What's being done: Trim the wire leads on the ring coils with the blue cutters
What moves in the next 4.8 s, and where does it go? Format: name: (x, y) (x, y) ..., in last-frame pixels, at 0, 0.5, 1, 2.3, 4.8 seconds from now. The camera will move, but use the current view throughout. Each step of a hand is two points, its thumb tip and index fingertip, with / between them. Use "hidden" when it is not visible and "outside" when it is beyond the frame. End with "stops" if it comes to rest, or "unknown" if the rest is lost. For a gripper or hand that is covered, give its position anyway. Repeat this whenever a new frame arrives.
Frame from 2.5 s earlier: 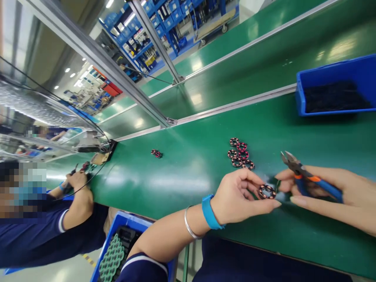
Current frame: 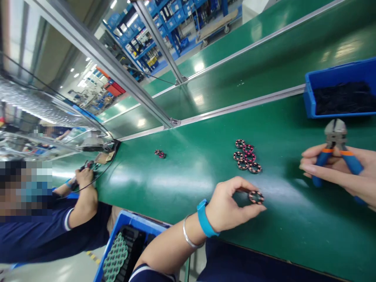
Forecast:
ring coil: (256, 197) (163, 161) stops
ring coil: (238, 156) (238, 156) (241, 183) (273, 192) (246, 197)
left hand: (269, 213)/(251, 192) (227, 165)/(227, 151) (263, 192)/(238, 178) (326, 228)/(281, 189) (253, 208)/(252, 195)

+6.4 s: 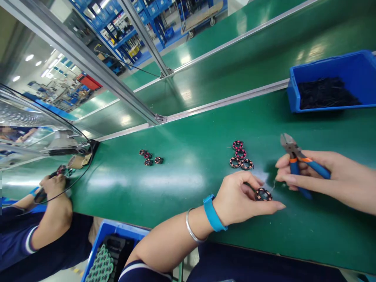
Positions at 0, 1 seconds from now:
blue and orange cutters: (298, 158) (293, 167)
right hand: (273, 172)/(273, 172) (269, 182)/(276, 181)

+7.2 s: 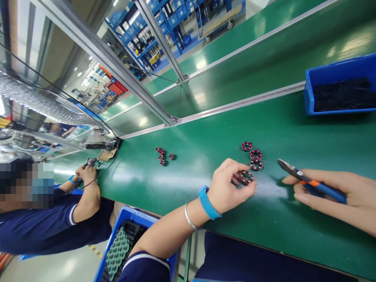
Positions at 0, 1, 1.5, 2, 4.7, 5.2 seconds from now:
blue and orange cutters: (308, 182) (310, 158) (322, 153) (298, 163) hidden hidden
ring coil: (246, 177) (268, 185) (268, 186) (274, 187) (227, 183) (167, 162)
left hand: (257, 184)/(250, 170) (307, 207)/(273, 176) (297, 202)/(272, 173) (293, 204)/(274, 167) (242, 191)/(233, 174) (237, 155)/(254, 136)
right hand: (289, 192)/(295, 192) (281, 174)/(282, 173) (283, 166)/(288, 166) (275, 172)/(280, 170) unknown

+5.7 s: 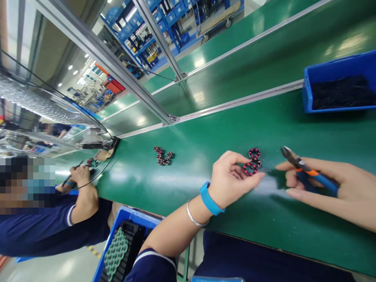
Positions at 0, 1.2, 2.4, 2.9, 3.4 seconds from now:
blue and orange cutters: (305, 170) (323, 148) hidden hidden (295, 162)
pink ring coil: (249, 169) (187, 156) stops
ring coil: (256, 164) (256, 164) (282, 187) (278, 181) (274, 175)
left hand: (277, 178)/(248, 166) (249, 176)/(234, 160) (292, 190)/(258, 189) (279, 175)/(250, 184) (314, 202)/(271, 174)
right hand: (281, 187)/(290, 187) (293, 158)/(290, 154) unknown

